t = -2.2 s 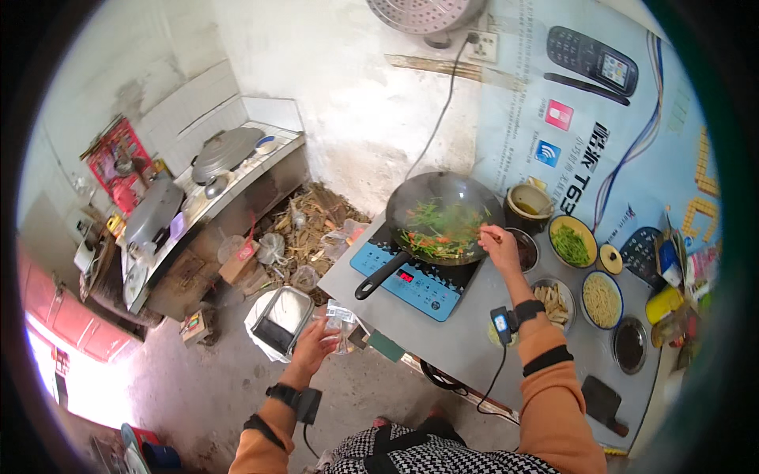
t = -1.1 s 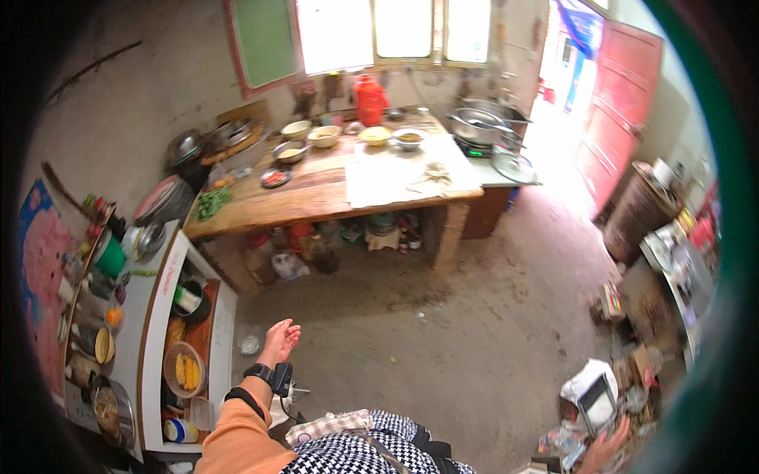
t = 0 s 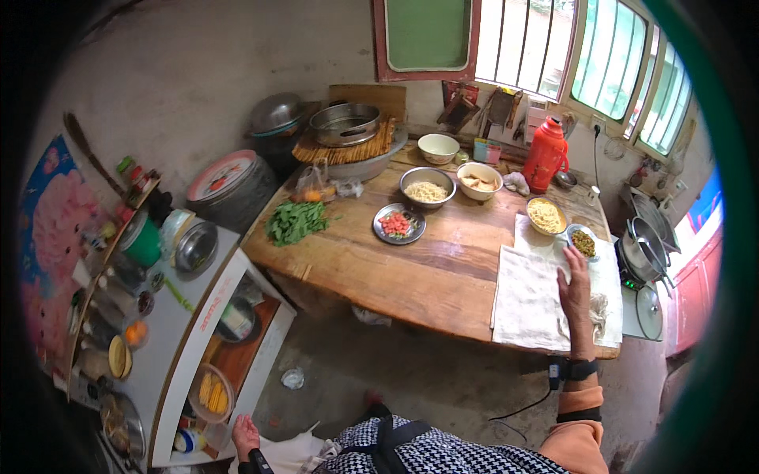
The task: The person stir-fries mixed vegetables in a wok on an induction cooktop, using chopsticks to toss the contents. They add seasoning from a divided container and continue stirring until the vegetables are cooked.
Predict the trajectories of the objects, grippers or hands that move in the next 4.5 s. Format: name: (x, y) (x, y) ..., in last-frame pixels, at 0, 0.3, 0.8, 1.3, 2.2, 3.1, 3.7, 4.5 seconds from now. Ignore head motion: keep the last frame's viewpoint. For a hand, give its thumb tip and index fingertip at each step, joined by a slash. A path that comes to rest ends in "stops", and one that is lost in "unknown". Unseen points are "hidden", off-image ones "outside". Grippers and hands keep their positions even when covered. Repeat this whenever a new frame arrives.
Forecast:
four-compartment seasoning box: (486, 152) (486, 152) (486, 152) (486, 152) (486, 152) (491, 150) (489, 259) outside
left hand: (237, 416)/(240, 414) (228, 354)/(232, 355) (262, 249)/(264, 249) (358, 278)/(342, 262) (363, 296)/(343, 262) (369, 262)/(353, 258) (459, 243)/(470, 256) outside
right hand: (563, 272)/(567, 248) (555, 232)/(557, 206) (631, 32)/(630, 22) (510, 130)/(509, 129) (483, 160)/(483, 163) (500, 168)/(498, 173) (501, 299)/(497, 306) outside

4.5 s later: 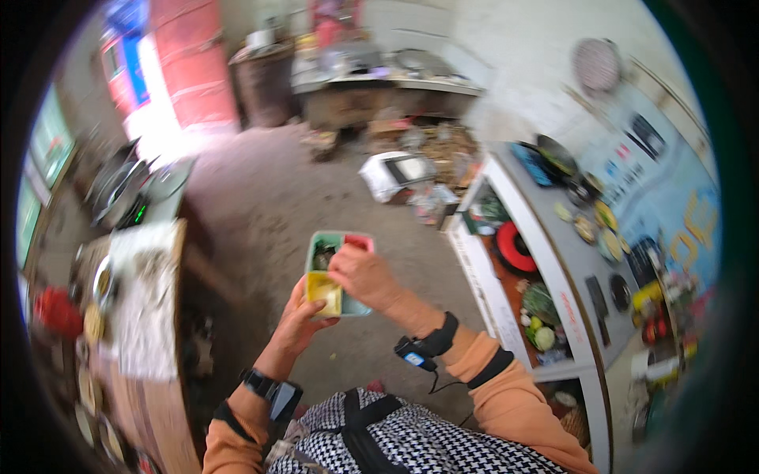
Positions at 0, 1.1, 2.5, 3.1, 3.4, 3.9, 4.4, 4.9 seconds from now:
four-compartment seasoning box: (338, 275) (516, 183) (542, 165) (531, 167) (529, 167) (530, 169) (533, 167) (540, 161)
small clear seasoning spoon: (328, 288) (517, 176) (556, 170) (560, 150) (562, 153) (565, 153) (579, 160) (549, 161)
left hand: (324, 303)/(320, 272) (499, 191)/(494, 190) (528, 170)/(524, 173) (519, 173)/(512, 175) (517, 172)/(510, 176) (517, 174)/(510, 176) (520, 172)/(513, 174) (529, 166)/(520, 167)
right hand: (332, 275)/(336, 270) (521, 181)/(521, 177) (568, 168)/(565, 170) (569, 147)/(566, 150) (570, 149)/(567, 151) (576, 153)/(573, 154) (583, 158)/(584, 160) (558, 160)/(556, 160)

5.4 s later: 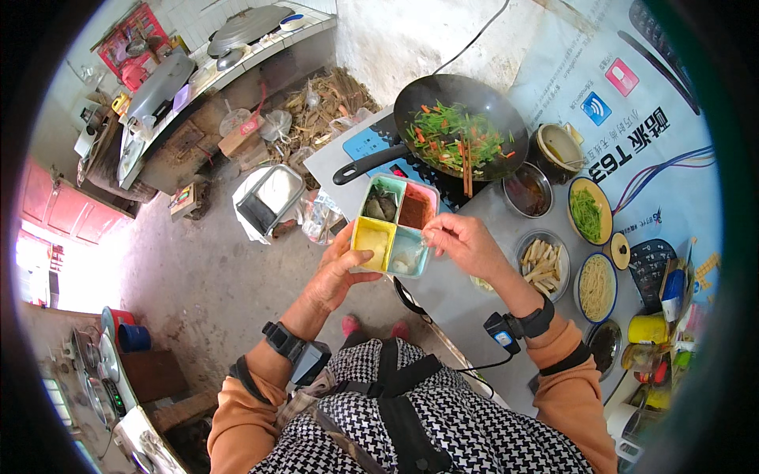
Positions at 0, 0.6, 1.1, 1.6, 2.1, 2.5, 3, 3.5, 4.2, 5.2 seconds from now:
four-compartment seasoning box: (395, 225) (391, 230) (371, 241) (367, 236) (392, 226) (399, 231) (398, 236) (391, 239) (398, 262) (485, 328)
small clear seasoning spoon: (413, 255) (463, 166) (464, 98) (510, 98) (457, 188) (414, 260) (412, 262) (417, 258) (516, 115) (480, 350)
left hand: (368, 254)/(367, 221) (364, 257)/(366, 228) (346, 268)/(349, 241) (341, 265)/(344, 239) (362, 255)/(363, 224) (370, 259)/(368, 226) (369, 263)/(368, 231) (364, 267)/(364, 235) (370, 284)/(374, 260) (457, 330)/(466, 314)
right hand: (430, 235)/(429, 237) (498, 154)/(493, 159) (491, 87)/(486, 91) (533, 92)/(528, 93) (495, 169)/(485, 169) (430, 245)/(427, 243) (429, 247)/(427, 244) (447, 227)/(441, 234) (525, 117)/(524, 113) (491, 371)/(501, 361)

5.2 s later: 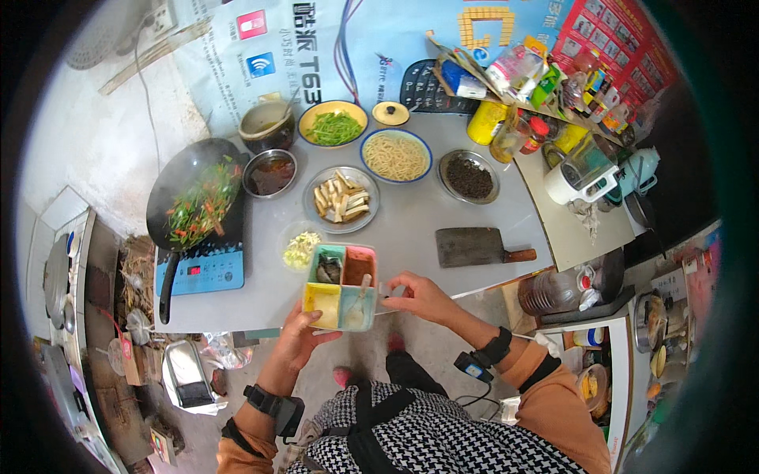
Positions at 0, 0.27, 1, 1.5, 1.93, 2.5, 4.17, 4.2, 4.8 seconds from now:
four-compartment seasoning box: (342, 287) (411, 267) (521, 203) stops
pair of wooden chopsticks: (215, 218) (215, 218) (215, 218) (215, 218) (215, 218) (196, 192) (230, 175) (234, 166) (234, 166)
left hand: (318, 314)/(323, 295) (386, 281)/(389, 269) (344, 272)/(337, 268) (180, 314)/(178, 305) (159, 306)/(161, 300) (200, 297)/(206, 296) (195, 434)/(196, 427) stops
right hand: (384, 303)/(387, 288) (446, 289)/(446, 293) (535, 221)/(531, 223) (425, 195)/(420, 172) (233, 240)/(215, 231) (187, 188)/(194, 188) (239, 154)/(241, 157) (241, 149)/(243, 152) (240, 159)/(241, 162)

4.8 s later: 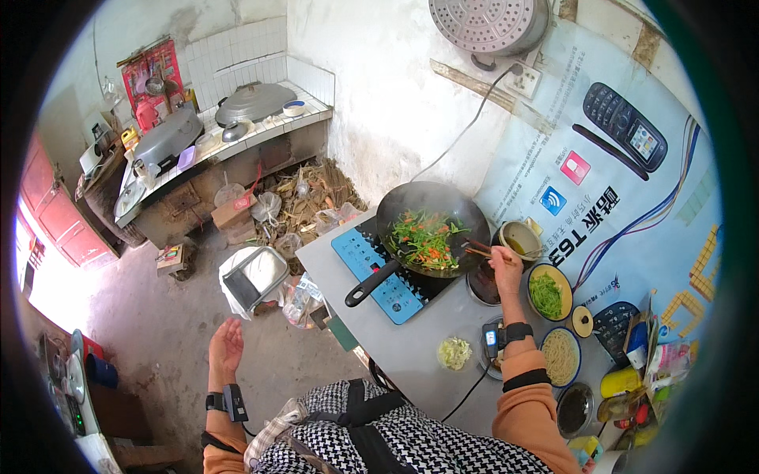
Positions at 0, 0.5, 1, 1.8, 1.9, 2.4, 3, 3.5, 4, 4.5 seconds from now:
pair of wooden chopsticks: (479, 250) (474, 256) (475, 264) (475, 244) (473, 248) (476, 246) (472, 243) (442, 238) (457, 264) (467, 253)
left hand: (225, 323)/(230, 319) (229, 323)/(234, 320) (231, 321)/(236, 319) (232, 321)/(237, 319) (231, 322)/(236, 321) (233, 320)/(238, 318) (229, 325)/(234, 324) (237, 320)/(241, 319) (241, 317)/(246, 316) (226, 330)/(231, 328)
right hand: (487, 251)/(484, 252) (483, 253)/(480, 255) (493, 251)/(494, 256) (476, 246)/(474, 245) (475, 250)/(473, 249) (480, 245)/(479, 244) (467, 234)/(466, 233) (437, 233)/(438, 231) (461, 262)/(460, 259) (460, 249)/(461, 245)

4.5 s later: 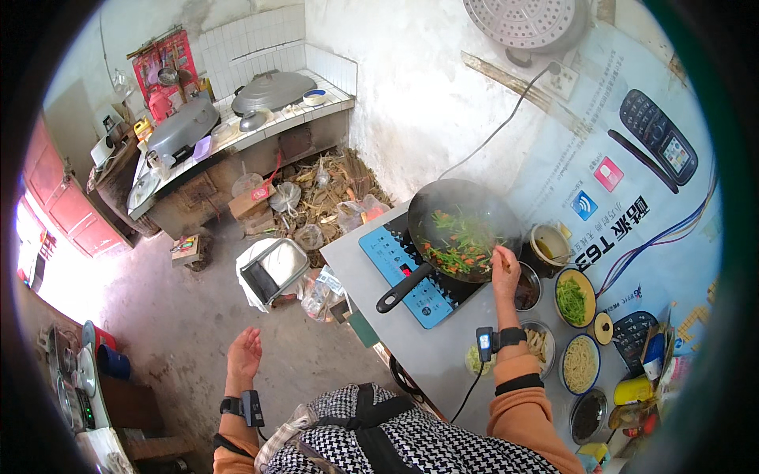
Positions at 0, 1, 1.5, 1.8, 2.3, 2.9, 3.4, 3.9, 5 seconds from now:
pair of wooden chopsticks: (498, 256) (466, 273) (464, 274) (511, 262) (494, 243) (494, 241) (500, 243) (526, 250) (482, 260)
left hand: (245, 330)/(251, 327) (257, 318)/(261, 317) (255, 313)/(260, 312) (253, 316)/(257, 315) (248, 328)/(252, 327) (253, 331)/(257, 329) (249, 335)/(253, 333) stops
right hand: (492, 252)/(492, 247) (476, 272)/(473, 268) (464, 272)/(462, 266) (507, 253)/(506, 250) (495, 240)/(493, 237) (492, 234)/(489, 233) (505, 233)/(503, 239) (539, 244)/(535, 242) (490, 264)/(488, 262)

